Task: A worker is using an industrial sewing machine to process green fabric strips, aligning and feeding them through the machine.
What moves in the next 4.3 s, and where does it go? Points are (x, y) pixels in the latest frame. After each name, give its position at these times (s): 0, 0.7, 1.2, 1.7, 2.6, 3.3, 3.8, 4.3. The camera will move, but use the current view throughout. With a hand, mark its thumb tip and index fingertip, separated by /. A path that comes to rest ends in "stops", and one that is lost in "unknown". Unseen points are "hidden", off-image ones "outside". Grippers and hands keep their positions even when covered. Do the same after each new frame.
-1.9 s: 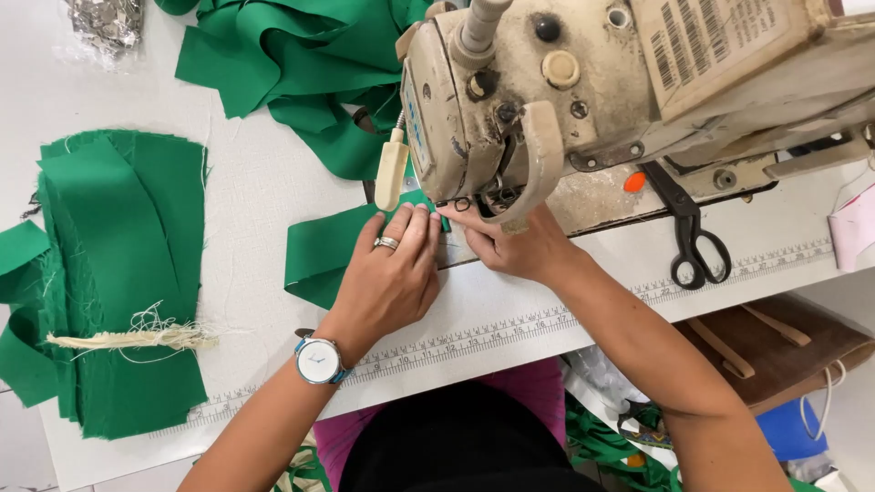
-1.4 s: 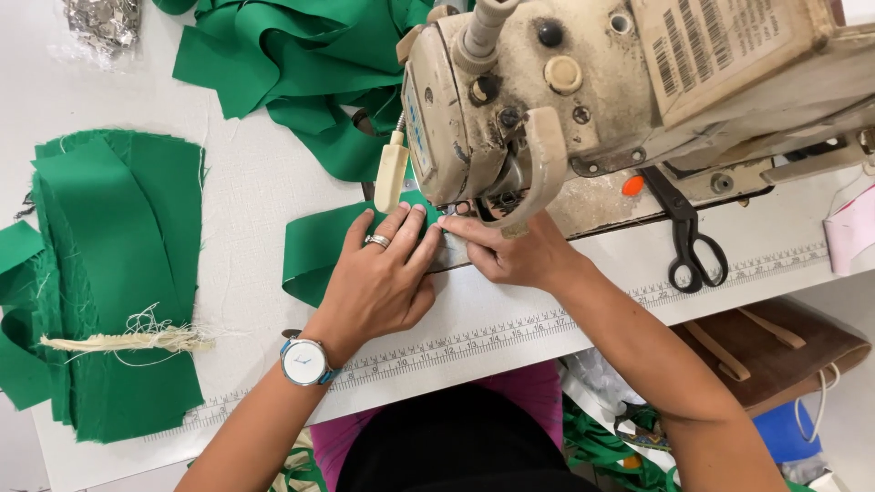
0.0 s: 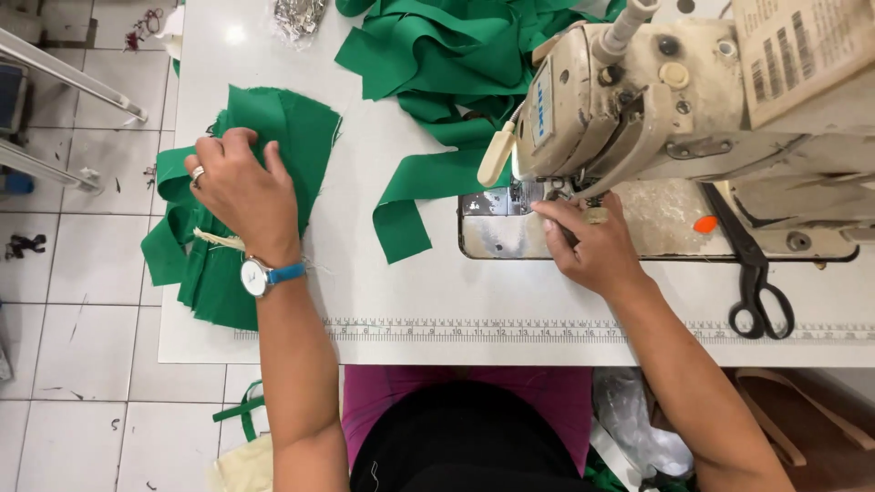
green fabric strip: (254, 126) (410, 262) (493, 344) (501, 329) (510, 313) (509, 311) (523, 307) (416, 266)
left hand: (273, 151)/(251, 141) (425, 253)/(405, 227) (495, 299)/(498, 289) (479, 302)/(492, 295) (498, 265)/(501, 257) (490, 260)/(497, 258) (509, 285)/(506, 253) (476, 218)/(509, 209)
right hand: (553, 222)/(533, 209) (518, 277)/(503, 245) (522, 290)/(509, 284) (527, 294)/(514, 281) (523, 262)/(515, 256) (518, 256)/(518, 258) (524, 256)/(524, 259) (520, 262)/(512, 246)

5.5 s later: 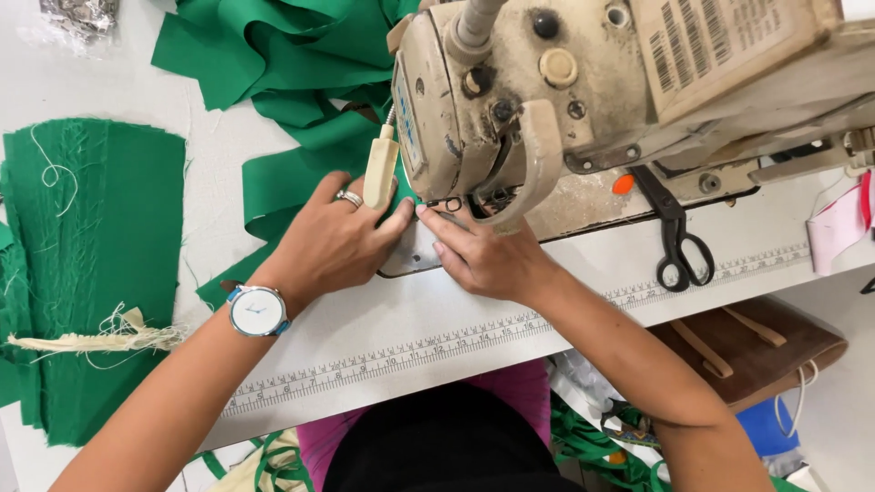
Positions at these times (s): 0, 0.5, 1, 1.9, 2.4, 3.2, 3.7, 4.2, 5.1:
green fabric strip: (267, 260) (229, 274) (276, 260) stops
green fabric strip: hidden hidden (111, 151) (113, 145) (341, 337) (480, 393) (471, 389) (476, 394) (398, 363)
left hand: (396, 228)/(410, 204) (360, 198)/(372, 164) (123, 152)/(124, 155) (131, 154)/(123, 158) (339, 329)/(313, 313) (439, 372)/(448, 362) (432, 346)/(444, 330) (441, 364)/(452, 358) (392, 268)/(396, 261)
right hand: (441, 243)/(418, 212) (446, 244)/(421, 214) (448, 245)/(431, 221) (452, 246)/(436, 224) (451, 327)/(439, 284) (480, 358)/(469, 355) (467, 332)/(459, 325) (482, 357)/(473, 354) (428, 304)/(410, 306)

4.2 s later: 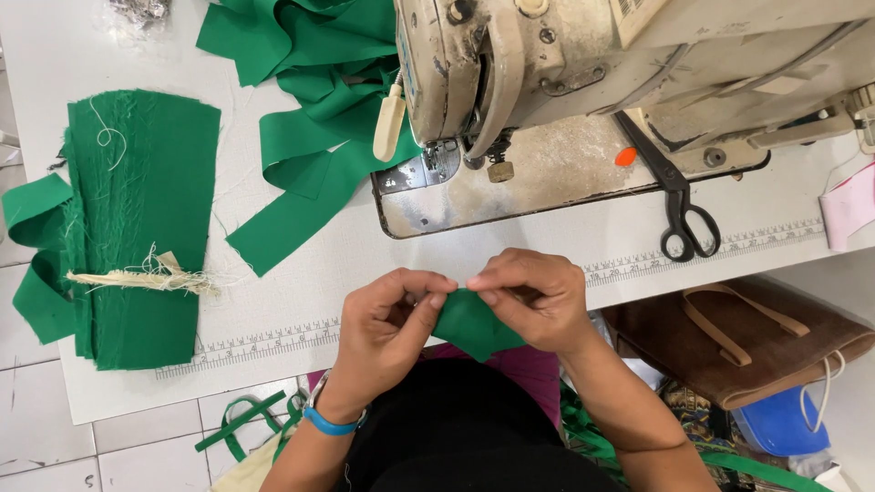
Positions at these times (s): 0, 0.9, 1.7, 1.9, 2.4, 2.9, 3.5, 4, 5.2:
green fabric strip: (473, 325) (405, 307) (406, 302) (399, 290) (402, 292) (408, 286) (399, 247) (372, 227) (372, 227)
left hand: (440, 294)/(450, 288) (401, 222)/(405, 215) (429, 228)/(434, 193) (431, 212)/(434, 172) (436, 207)/(424, 163) (425, 214)/(433, 178) (408, 180)/(415, 150) (197, 134)/(201, 135) (431, 244)/(437, 221)
right hand: (478, 287)/(469, 282) (432, 250)/(415, 250) (455, 244)/(441, 233) (452, 228)/(440, 215) (458, 217)/(439, 204) (459, 213)/(436, 189) (446, 220)/(424, 182) (457, 225)/(445, 192) (461, 276)/(451, 268)

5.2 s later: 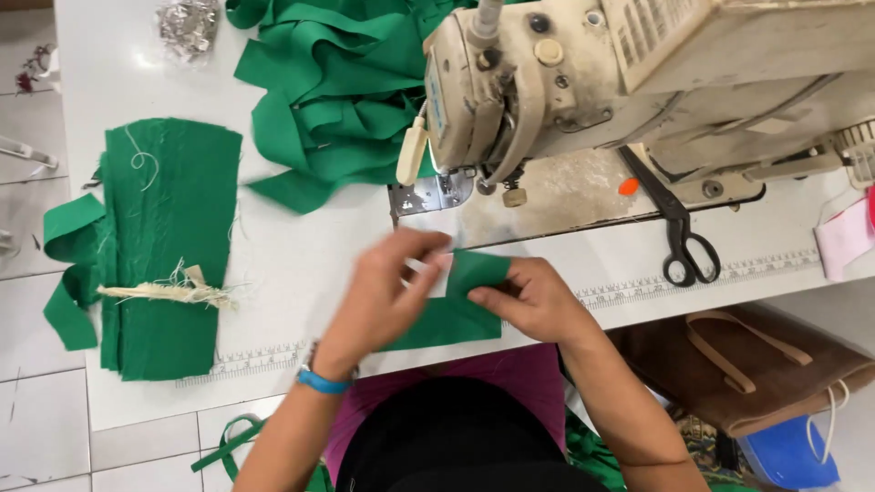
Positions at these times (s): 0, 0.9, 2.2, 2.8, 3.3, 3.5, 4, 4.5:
green fabric strip: (458, 303) (494, 365) (469, 311) (461, 307) (460, 309) (459, 308) (425, 304) (404, 284)
left hand: (445, 261)/(451, 240) (470, 341)/(479, 335) (455, 253)/(451, 245) (449, 225)/(455, 222) (446, 227)/(452, 229) (444, 239)/(453, 236) (452, 265)/(450, 211) (425, 232)/(441, 197)
right hand: (471, 293)/(462, 285) (509, 341)/(503, 333) (483, 247)/(471, 245) (472, 217)/(461, 217) (478, 226)/(465, 223) (483, 229)/(463, 224) (480, 245)/(469, 223) (461, 249)/(450, 214)

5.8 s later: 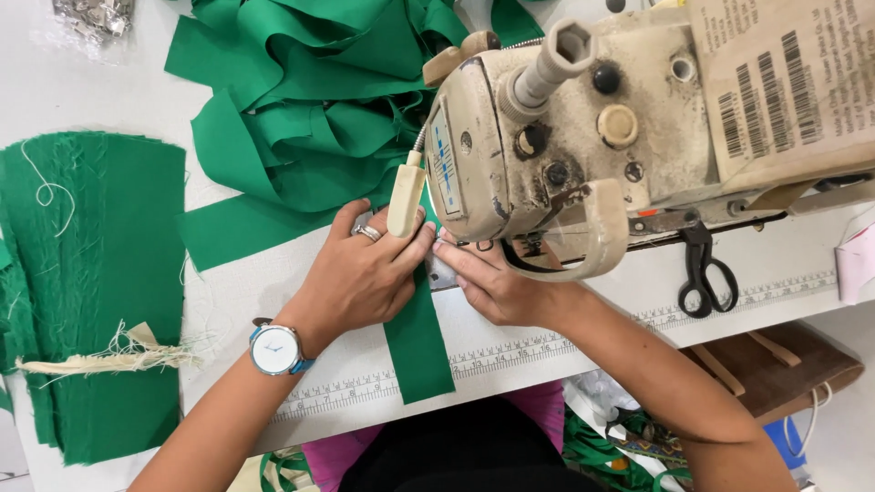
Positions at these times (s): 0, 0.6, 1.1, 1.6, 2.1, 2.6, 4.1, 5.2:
green fabric strip: (249, 227) (249, 227) (249, 227) (247, 107) hidden hidden hidden hidden
green fabric strip: (414, 328) (411, 299) (405, 305) (343, 128) (280, 189) stops
green fabric strip: hidden hidden (146, 187) (157, 173) (134, 178) (441, 364) (457, 386) (456, 394)
loose heap of green fabric strips: (314, 85) (314, 85) (314, 85) (309, 36) (300, 89) stops
left hand: (408, 269)/(430, 229) (394, 232)/(385, 209) (125, 184)/(116, 174) (132, 183)/(129, 173) (96, 178)/(88, 158) (427, 338)/(428, 303) (431, 342)/(435, 334) (437, 355)/(440, 344)
right hand: (459, 277)/(429, 248) (479, 269)/(453, 243) (471, 295)/(457, 277) (262, 202)/(227, 144) (357, 315)/(369, 315) (454, 324)/(447, 305) (463, 336)/(452, 329) (479, 365)/(453, 369)

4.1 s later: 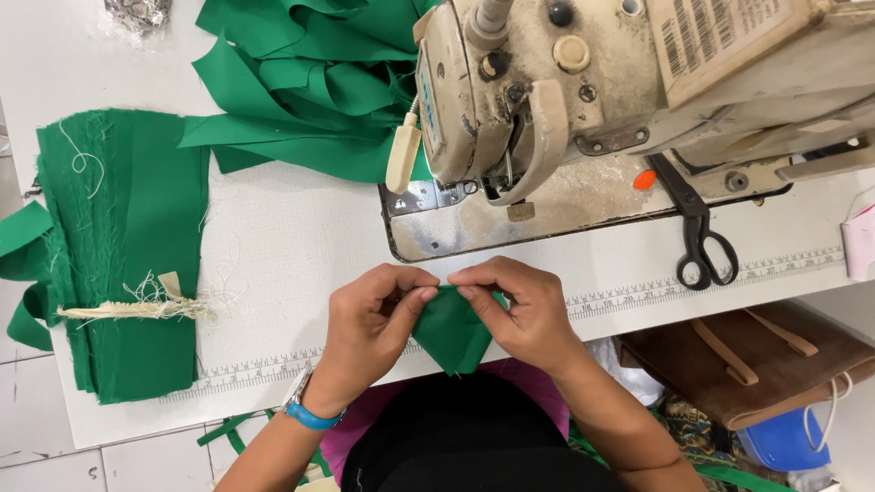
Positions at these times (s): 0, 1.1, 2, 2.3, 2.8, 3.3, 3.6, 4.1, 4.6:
green fabric strip: (454, 328) (453, 333) (379, 271) (360, 249) (351, 218) (349, 215) (348, 213) (345, 204) (339, 184)
left hand: (430, 288)/(434, 282) (435, 298)/(438, 289) (442, 232)/(450, 214) (445, 251)/(448, 229) (441, 233)/(439, 194) (449, 238)/(444, 189) (441, 245)/(446, 204) (430, 243)/(439, 204) (428, 217)/(435, 178)
right hand: (459, 283)/(449, 275) (475, 311)/(449, 308) (443, 263)/(437, 263) (454, 265)/(448, 265) (468, 236)/(442, 218) stops

